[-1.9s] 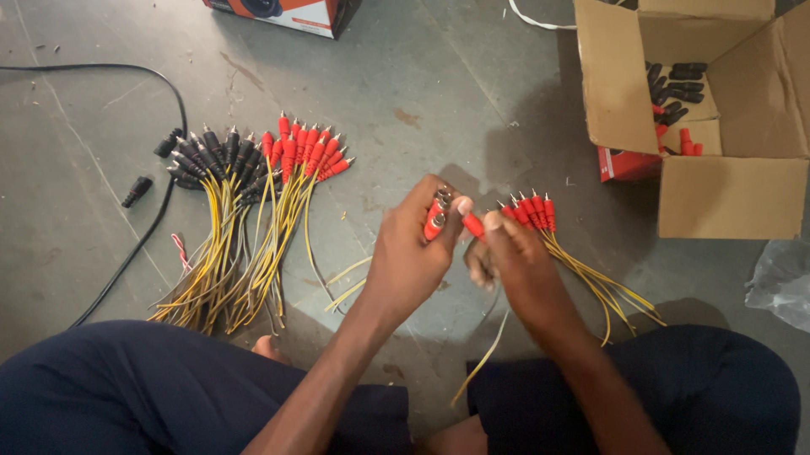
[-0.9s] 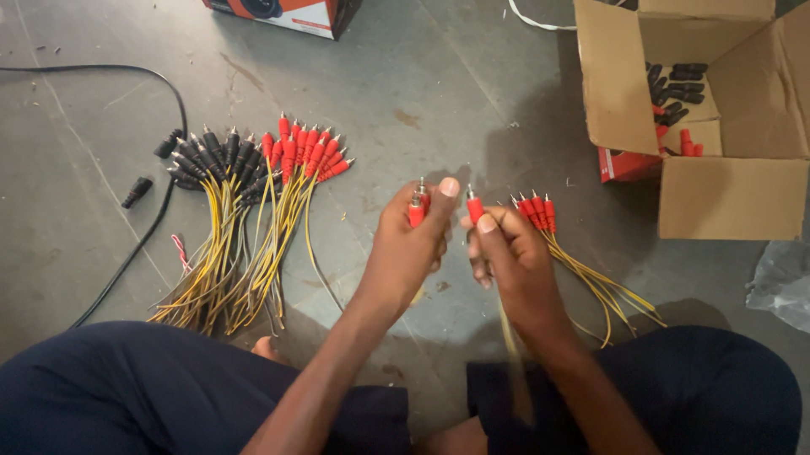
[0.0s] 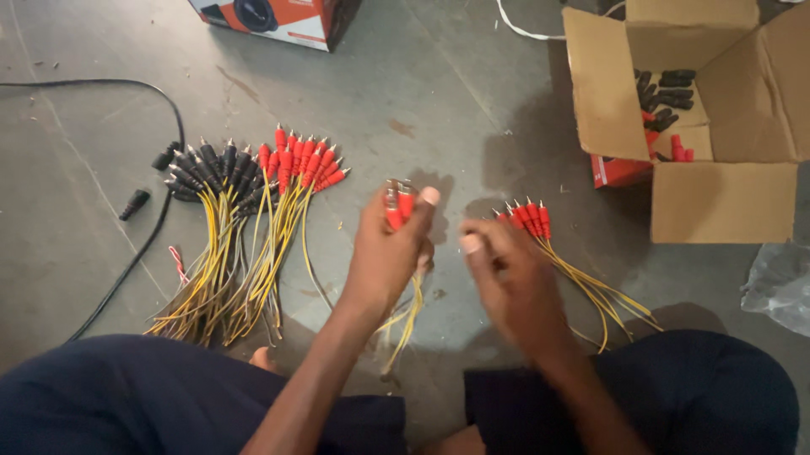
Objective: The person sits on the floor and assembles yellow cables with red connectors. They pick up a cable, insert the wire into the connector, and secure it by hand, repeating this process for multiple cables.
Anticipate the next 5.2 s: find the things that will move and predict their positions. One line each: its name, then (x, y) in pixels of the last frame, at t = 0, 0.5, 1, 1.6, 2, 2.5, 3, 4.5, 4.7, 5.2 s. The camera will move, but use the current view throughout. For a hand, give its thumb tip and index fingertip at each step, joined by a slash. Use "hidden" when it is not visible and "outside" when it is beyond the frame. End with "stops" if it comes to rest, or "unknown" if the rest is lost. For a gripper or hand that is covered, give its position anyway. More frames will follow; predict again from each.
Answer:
bunch of yellow cables with red connectors: (399, 209) (447, 245) (423, 228) (433, 236) (436, 242) (424, 233) (444, 253) (417, 228) (420, 229) (409, 225)
yellow cable with red connector: hidden hidden (497, 224) (480, 235) (480, 243) (468, 235) (490, 244) (474, 234) (476, 234) (463, 242)
left hand: (434, 192)/(419, 215) (474, 256)/(464, 267) (460, 223)/(438, 249) (467, 228)/(452, 227) (469, 228)/(453, 244) (458, 214)/(441, 244) (481, 236)/(464, 239) (459, 206)/(435, 242) (460, 204)/(447, 238) (452, 206)/(437, 250)
right hand: (465, 241)/(463, 224) (472, 237)/(444, 212) (516, 233)/(527, 225) (494, 232)/(483, 246) (492, 228)/(485, 266) (474, 237)/(476, 235) (501, 219)/(512, 268) (462, 249)/(475, 234) (466, 248)/(479, 234) (461, 254)/(471, 237)

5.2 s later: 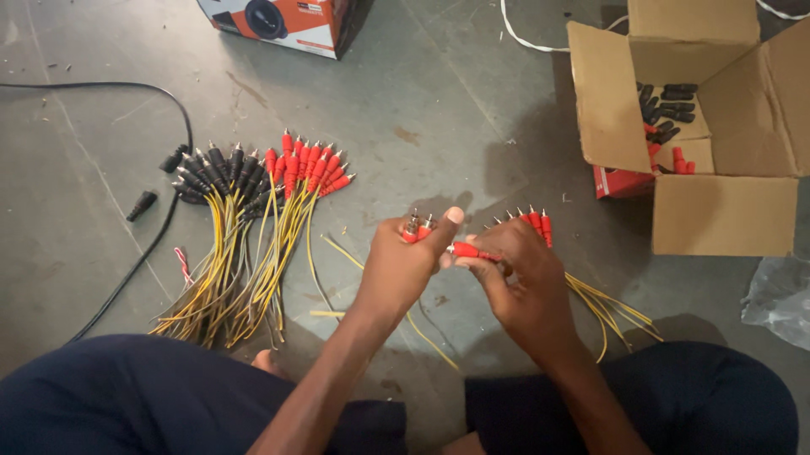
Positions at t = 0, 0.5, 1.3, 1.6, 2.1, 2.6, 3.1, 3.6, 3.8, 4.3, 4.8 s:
yellow cable with red connector: (468, 250) (475, 244) (488, 233) stops
left hand: (457, 214)/(442, 258) (463, 219)/(447, 255) (448, 206)/(445, 223) (452, 209)/(451, 217) (464, 224)/(473, 217) (471, 230)/(478, 218) (470, 229)/(481, 218) (471, 232)/(476, 227) (467, 227)/(468, 220) (468, 231)/(472, 227) (467, 228)/(468, 231)
right hand: (466, 261)/(476, 245) (470, 258)/(481, 247) (487, 247)/(487, 224) (482, 251)/(485, 225) (490, 246)/(485, 237) (486, 252)/(490, 235) (489, 248)/(495, 241) (495, 238)/(488, 249) (486, 241)/(485, 228) (494, 236)/(485, 271) (485, 245)/(486, 234)

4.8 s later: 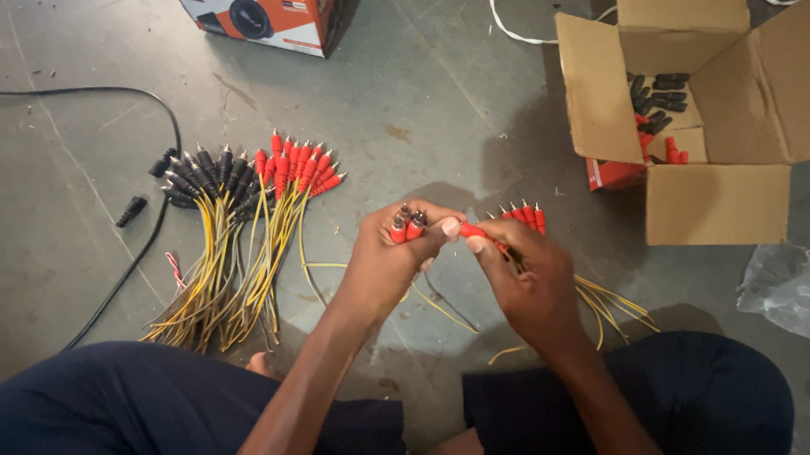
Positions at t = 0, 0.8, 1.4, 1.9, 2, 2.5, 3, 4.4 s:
bunch of yellow cables with red connectors: (406, 229) (413, 231) (413, 234) (402, 249) (404, 250) (428, 271) (437, 276) (422, 247)
yellow cable with red connector: (473, 231) (473, 221) (461, 243) (459, 262) (459, 262) (464, 266) (469, 266) (455, 272)
left hand: (456, 225)/(457, 228) (458, 221)/(469, 216) (462, 221)/(456, 242) (445, 274)/(446, 289) (450, 274)/(448, 288) (455, 278)/(454, 265) (450, 280)/(457, 267) (460, 243)/(469, 260)
right hand: (475, 241)/(476, 230) (467, 235)/(468, 219) (484, 239)/(473, 221) (477, 264)/(469, 252) (475, 267)/(467, 255) (475, 251)/(484, 291) (476, 246)/(490, 282) (464, 247)/(447, 237)

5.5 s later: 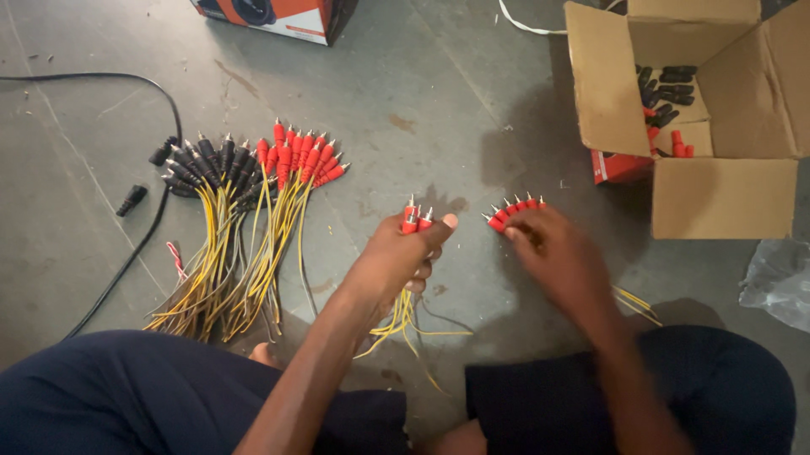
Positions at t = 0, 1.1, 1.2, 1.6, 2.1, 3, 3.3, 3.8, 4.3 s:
bunch of yellow cables with red connectors: (415, 221) (441, 247) (435, 243) (422, 228) (408, 221) (322, 169) (367, 207) stops
yellow cable with red connector: (496, 224) (487, 248) (482, 246) (468, 235) (459, 234) (482, 222) (479, 224) (467, 225) (450, 213)
left hand: (453, 222)/(430, 244) (466, 247)/(452, 241) (466, 237)/(454, 240) (459, 216)/(442, 239) (447, 216)/(438, 243) (321, 203)/(287, 170) (390, 212)/(356, 204) (410, 201)/(391, 179) (452, 217)/(453, 209)
right hand: (511, 232)/(514, 218) (492, 225)/(501, 270) (489, 225)/(488, 268) (481, 224)/(481, 243) (462, 239)/(470, 223) (490, 225)/(486, 233) (484, 228)/(482, 236) (470, 238)/(463, 227) (471, 233)/(465, 222)

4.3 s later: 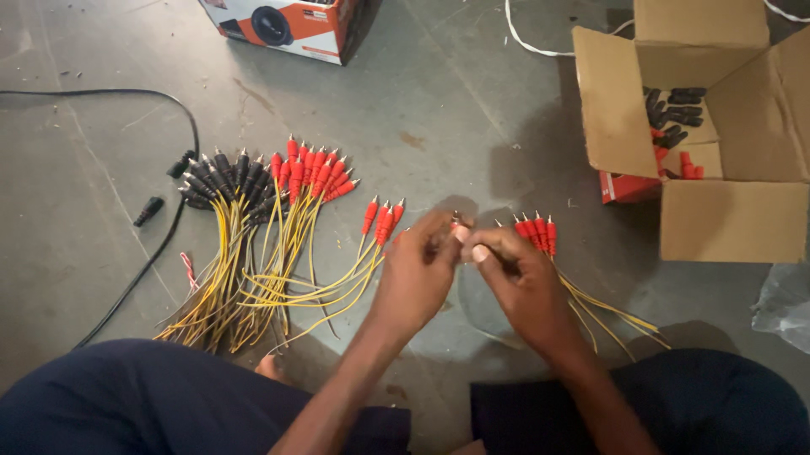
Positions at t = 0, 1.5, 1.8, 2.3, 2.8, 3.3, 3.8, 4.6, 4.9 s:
yellow cable with red connector: (458, 229) (487, 255) (480, 259) (467, 249) (462, 241) (478, 249) stops
left hand: (461, 233)/(462, 225) (474, 254)/(464, 262) (477, 244)/(478, 285) (466, 229)/(454, 278) (463, 251)/(461, 233) (463, 258)/(470, 242) (457, 259)/(468, 245) (464, 258)/(474, 244) (471, 264)/(470, 253)
right hand: (479, 249)/(473, 238) (493, 240)/(490, 262) (496, 247)/(500, 268) (505, 238)/(506, 259) (503, 242)/(500, 242) (496, 245)/(498, 259) (499, 252)/(499, 266) (498, 235)/(508, 269) (497, 247)/(513, 269)

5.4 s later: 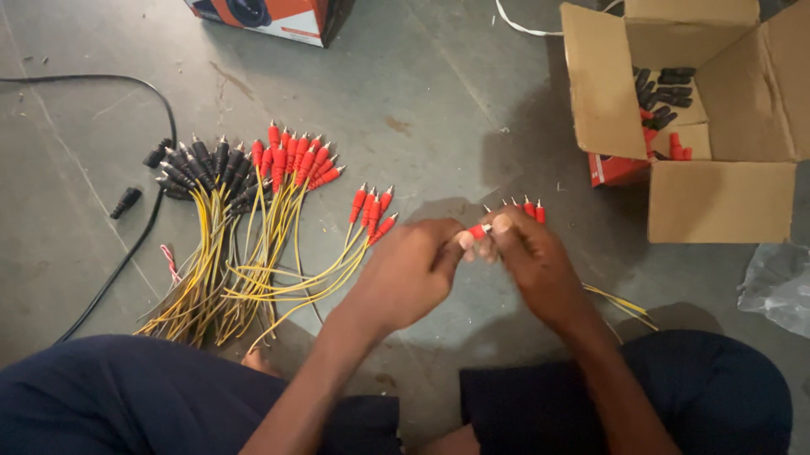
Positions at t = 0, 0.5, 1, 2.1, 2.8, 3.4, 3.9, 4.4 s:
yellow cable with red connector: (477, 233) (479, 243) (487, 235) (476, 251) (391, 186) (385, 173) stops
left hand: (464, 245)/(464, 251) (466, 250)/(452, 279) (479, 237)/(472, 247) (460, 259)/(457, 258) (389, 208)/(371, 203) (397, 208)/(377, 207) (396, 209)/(375, 210) (385, 202)/(367, 203)
right hand: (501, 224)/(488, 241) (491, 236)/(502, 262) (510, 219)/(517, 260) (486, 244)/(488, 265) (469, 249)/(465, 265) (405, 388)/(400, 418) (376, 393)/(380, 428) (376, 376)/(386, 409)

